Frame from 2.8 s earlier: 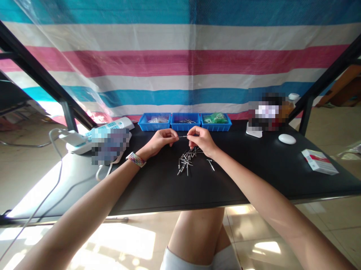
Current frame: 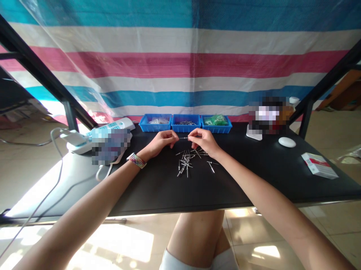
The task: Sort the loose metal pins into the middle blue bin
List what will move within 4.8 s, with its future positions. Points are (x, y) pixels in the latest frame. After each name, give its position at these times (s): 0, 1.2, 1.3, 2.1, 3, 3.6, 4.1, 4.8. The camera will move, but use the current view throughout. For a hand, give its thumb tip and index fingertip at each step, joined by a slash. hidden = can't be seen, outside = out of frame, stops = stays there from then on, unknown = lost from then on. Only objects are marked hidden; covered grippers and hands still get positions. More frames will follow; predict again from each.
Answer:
thin metal pin: hidden hidden hidden hidden hidden hidden (190, 151) (184, 140)
right hand: (187, 138)/(189, 138) (186, 140)/(188, 137) (186, 140)/(188, 137) (188, 139)/(190, 138) (193, 136)/(196, 135) (198, 128)/(196, 129) (193, 151)/(190, 151) (187, 138)/(189, 137)

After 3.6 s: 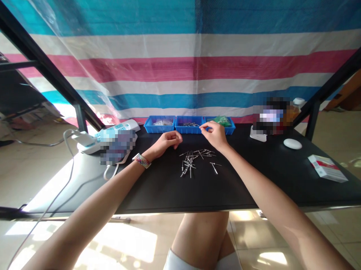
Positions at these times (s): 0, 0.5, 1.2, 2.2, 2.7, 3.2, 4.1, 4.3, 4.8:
thin metal pin: hidden (193, 152) (187, 141) stops
right hand: (201, 129)/(199, 131) (196, 152)/(194, 152) (190, 139)/(193, 138) (190, 139)/(194, 140) (190, 141)/(194, 140) stops

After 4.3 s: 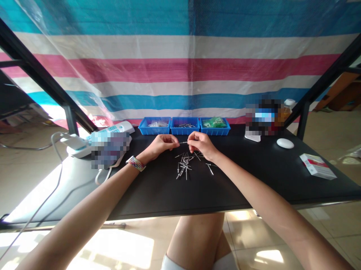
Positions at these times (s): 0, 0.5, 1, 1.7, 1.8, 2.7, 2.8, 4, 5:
thin metal pin: (183, 143) (183, 142) (191, 130) hidden hidden hidden hidden hidden hidden
left hand: (182, 146)/(178, 145) (181, 145)/(177, 144) (182, 148)/(182, 149) (180, 156)/(186, 153) (178, 157)/(186, 152) (181, 140)/(177, 140) (181, 140)/(176, 140) (181, 140)/(178, 146) (180, 139)/(179, 145)
right hand: (186, 142)/(189, 141) (186, 143)/(189, 142) (195, 134)/(198, 134) (198, 129)/(195, 130) (197, 131)/(194, 133) (187, 139)/(187, 141) stops

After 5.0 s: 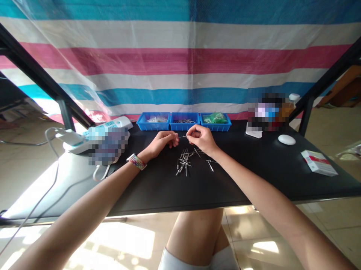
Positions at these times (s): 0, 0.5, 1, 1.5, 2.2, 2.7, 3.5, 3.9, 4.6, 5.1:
thin metal pin: hidden hidden hidden hidden hidden hidden hidden (179, 149) (182, 137) (181, 136)
left hand: (180, 135)/(178, 142) (182, 139)/(177, 140) (181, 140)/(176, 139) (182, 141)/(175, 140) (182, 150)/(186, 149) (181, 151)/(186, 151) (179, 151)/(181, 151) (180, 149)/(178, 148) (181, 138)/(177, 139) (178, 134)/(175, 141)
right hand: (186, 137)/(188, 136) (186, 136)/(188, 134) (185, 138)/(188, 137) (186, 137)/(189, 136) (199, 121)/(196, 121) (196, 129)/(193, 130) (194, 132)/(192, 134) (191, 134)/(190, 136) (184, 136)/(188, 141) (185, 136)/(188, 138)

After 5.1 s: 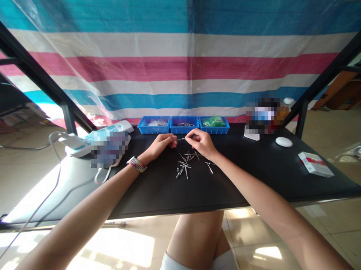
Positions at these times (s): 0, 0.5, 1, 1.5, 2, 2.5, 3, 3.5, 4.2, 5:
thin metal pin: (181, 139) (181, 138) (182, 139) (182, 139) (182, 139) (183, 140) (190, 122) hidden hidden hidden
left hand: (178, 137)/(176, 144) (179, 140)/(176, 142) (181, 142)/(176, 142) (178, 138)/(177, 143) (180, 141)/(176, 143) (181, 144)/(176, 142) (182, 146)/(178, 145) (179, 157)/(182, 157) (179, 140)/(175, 141) (181, 143)/(175, 140)
right hand: (185, 139)/(188, 141) (185, 139)/(187, 139) (185, 139)/(188, 138) (186, 140)/(188, 140) (186, 139)/(189, 138) (186, 140)/(189, 139) (194, 124)/(194, 125) (193, 130)/(191, 132) (186, 136)/(186, 138) (184, 140)/(187, 140)

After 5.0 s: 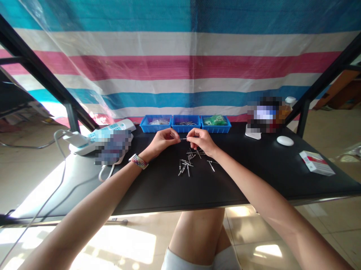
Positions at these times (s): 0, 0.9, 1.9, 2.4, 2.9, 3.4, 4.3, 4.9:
thin metal pin: (183, 139) (183, 139) (184, 138) (183, 137) (183, 137) (183, 138) (184, 138) (192, 124)
left hand: (183, 141)/(177, 139) (179, 135)/(177, 143) (182, 141)/(178, 141) (182, 139)/(175, 139) (178, 135)/(178, 140) (179, 137)/(177, 141) (182, 141)/(178, 140) (182, 143)/(180, 139)
right hand: (186, 139)/(189, 139) (187, 141)/(189, 139) (187, 138)/(189, 137) (187, 136)/(189, 137) (186, 140)/(189, 138) (186, 139)/(189, 137) (187, 139)/(190, 137) (195, 126)/(196, 126)

